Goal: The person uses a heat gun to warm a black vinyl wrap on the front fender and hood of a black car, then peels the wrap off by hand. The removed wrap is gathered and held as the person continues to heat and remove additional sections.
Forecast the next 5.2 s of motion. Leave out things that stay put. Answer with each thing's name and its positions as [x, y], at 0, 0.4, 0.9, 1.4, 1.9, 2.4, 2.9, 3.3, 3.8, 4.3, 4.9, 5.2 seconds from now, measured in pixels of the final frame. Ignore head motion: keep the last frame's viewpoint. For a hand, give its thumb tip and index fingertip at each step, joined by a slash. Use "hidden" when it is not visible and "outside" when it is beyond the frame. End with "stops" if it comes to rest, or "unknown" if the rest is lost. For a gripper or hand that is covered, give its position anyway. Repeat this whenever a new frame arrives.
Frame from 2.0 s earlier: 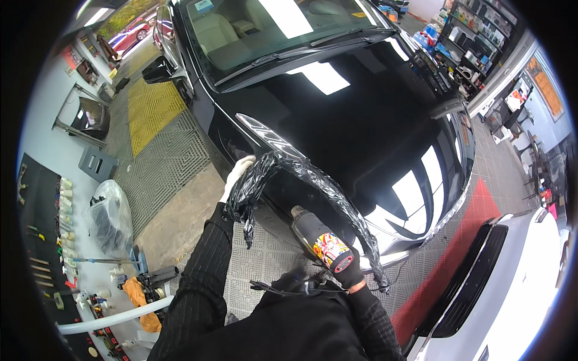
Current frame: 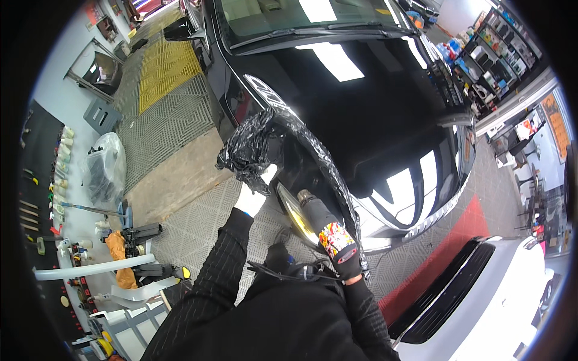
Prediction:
black heat gun with colorful sticker: [329, 229] [329, 224] [330, 221] [332, 256] [328, 300] [283, 291] [256, 276] [246, 296] [288, 229] [279, 217] stops
crumpled black vinyl wrap: [287, 135] [285, 133] [286, 133] [307, 156] [313, 171] [341, 182] [362, 199] [362, 198] [359, 208] [357, 206] [338, 140] [351, 136]
left hand: [270, 167]/[270, 171] [272, 172]/[271, 177] [274, 184]/[274, 178] [239, 233]/[234, 233] [335, 223]/[349, 220] [360, 207]/[370, 202] [359, 211]/[373, 210] [359, 214]/[375, 221] [356, 211]/[371, 219] [352, 215]/[369, 223] [305, 114]/[322, 109] [328, 101]/[346, 92]
right hand: [329, 243]/[325, 230] [322, 242]/[327, 225] [327, 238]/[328, 223] [319, 276]/[338, 255] [308, 309]/[326, 306] [264, 290]/[284, 296] [239, 271]/[256, 283] [232, 287]/[243, 300] [279, 231]/[287, 236] [271, 221]/[280, 224] [264, 226]/[283, 226] [262, 227]/[283, 226]

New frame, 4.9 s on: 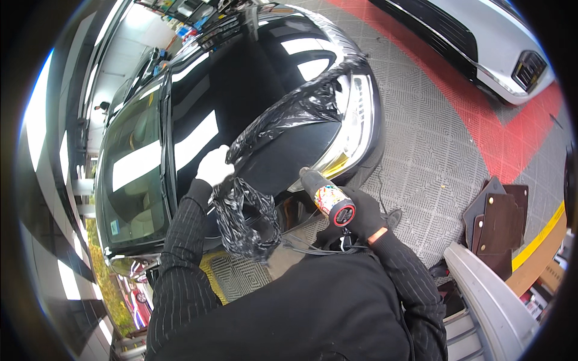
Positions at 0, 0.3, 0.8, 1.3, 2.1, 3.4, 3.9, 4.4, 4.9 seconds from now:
black heat gun with colorful sticker: [327, 197] [327, 198] [318, 190] [315, 198] [316, 197] [317, 194] [303, 175] [313, 190] [322, 200]
crumpled black vinyl wrap: [257, 135] [253, 123] [246, 137] [241, 148] [239, 147] [238, 147] [234, 149] [238, 150] [240, 150]
left hand: [231, 166]/[227, 151] [219, 146]/[210, 130] [272, 201]/[246, 194] [255, 211]/[251, 211] [259, 213]/[261, 221] [263, 215]/[263, 220] [266, 213]/[265, 221] [264, 221]/[256, 219] [262, 218]/[262, 218]
right hand: [333, 210]/[335, 190] [333, 213]/[334, 190] [327, 206]/[326, 184] [328, 209]/[317, 186] [331, 205]/[316, 183] [331, 203]/[320, 179] [320, 187]/[307, 162] [328, 197]/[315, 177] [334, 206]/[323, 188]

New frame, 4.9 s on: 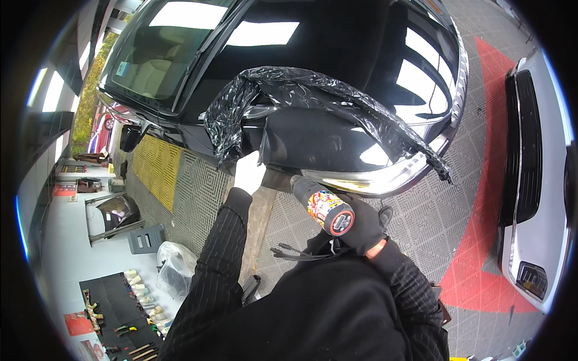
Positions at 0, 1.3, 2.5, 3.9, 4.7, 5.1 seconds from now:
black heat gun with colorful sticker: [322, 206] [328, 159] [350, 168] [356, 157] [352, 172] [337, 196]
left hand: [262, 161]/[262, 161] [270, 174]/[270, 165] [273, 140]/[271, 139] [278, 152]/[273, 144] [272, 157]/[262, 154] [269, 171]/[260, 165]
right hand: [327, 220]/[332, 197] [334, 175]/[340, 157] [355, 187]/[362, 165] [361, 179]/[365, 153] [360, 191]/[362, 168] [344, 210]/[345, 186]

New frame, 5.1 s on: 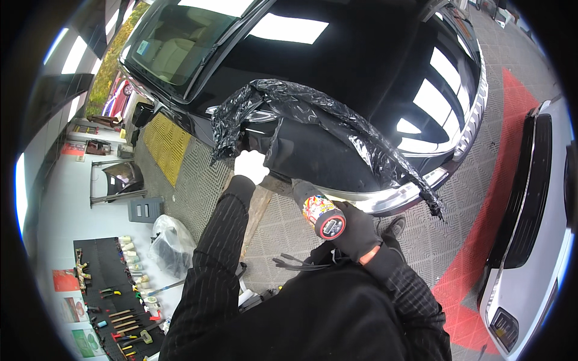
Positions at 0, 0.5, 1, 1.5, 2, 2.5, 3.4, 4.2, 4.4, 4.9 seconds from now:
black heat gun with colorful sticker: [319, 210] [306, 214] [317, 213] [329, 206] [339, 184] [355, 193] [364, 201] [362, 206] [361, 207] [348, 211]
crumpled black vinyl wrap: [294, 103] [293, 103] [302, 104] [300, 107] [295, 107] [303, 106] [305, 122] [328, 119] [331, 118] [316, 118]
left hand: [266, 170]/[259, 163] [268, 172]/[265, 167] [273, 181]/[271, 179] [281, 172]/[277, 178] [266, 144]/[264, 127] [277, 133]/[274, 127] [297, 155]/[294, 152] [312, 116]/[308, 101] [305, 110]/[310, 80] [285, 168]/[276, 162]
right hand: [322, 225]/[328, 202] [315, 226]/[316, 205] [322, 227]/[328, 205] [331, 229]/[341, 202] [343, 203]/[352, 181] [354, 213]/[365, 190] [366, 222]/[374, 198] [360, 225]/[371, 199] [359, 227]/[370, 201] [352, 229]/[358, 206]

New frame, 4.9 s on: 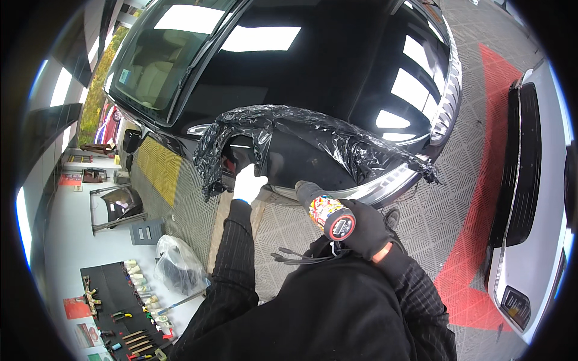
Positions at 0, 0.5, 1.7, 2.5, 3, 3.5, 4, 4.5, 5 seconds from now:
black heat gun with colorful sticker: [325, 210] [320, 219] [325, 227] [334, 204] [329, 197] [330, 199] [339, 201] [343, 208] [337, 202]
crumpled black vinyl wrap: [291, 125] [285, 121] [292, 125] [285, 122] [289, 122] [296, 128] [296, 131] [303, 134] [306, 130]
left hand: [266, 177]/[257, 172] [255, 176]/[250, 166] [271, 194]/[263, 193] [258, 167]/[256, 151] [269, 149]/[266, 147] [270, 153]/[270, 153] [273, 157]/[266, 160] [274, 142]/[268, 122] [267, 136]/[264, 129]
right hand: [331, 227]/[335, 204] [324, 234]/[329, 210] [327, 242]/[334, 219] [339, 220]/[344, 197] [334, 215]/[340, 192] [333, 216]/[343, 194] [341, 216]/[349, 193] [347, 223]/[352, 199] [340, 219]/[348, 198]

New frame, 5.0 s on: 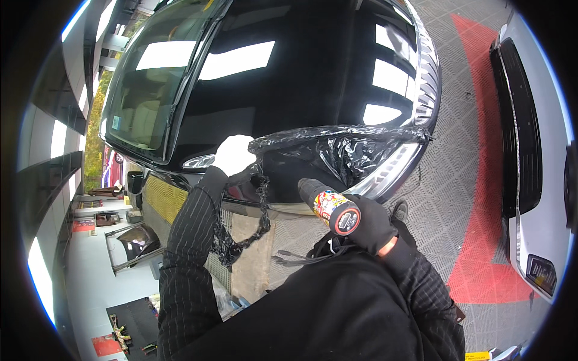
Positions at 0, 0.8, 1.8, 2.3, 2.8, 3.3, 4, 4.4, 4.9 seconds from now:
black heat gun with colorful sticker: [330, 207] [343, 223] [349, 225] [340, 224] [333, 226] [329, 231] [331, 233] [330, 232] [328, 237]
crumpled black vinyl wrap: [291, 143] [305, 175] [290, 179] [277, 146] [284, 143] [281, 141] [287, 140] stops
left hand: [255, 156]/[252, 151] [271, 207]/[264, 206] [240, 199]/[242, 186] [249, 167]/[237, 164] [274, 188]/[271, 187] [267, 188]/[263, 192] [274, 191]/[267, 190] [272, 197]/[269, 195] [272, 202]/[271, 200]
right hand: [335, 223]/[340, 201] [348, 237]/[350, 214] [354, 239]/[354, 214] [343, 242]/[346, 212] [336, 241]/[338, 214] [333, 246]/[335, 222] [336, 244]/[339, 225] [333, 244]/[337, 226] [333, 249]/[336, 228]

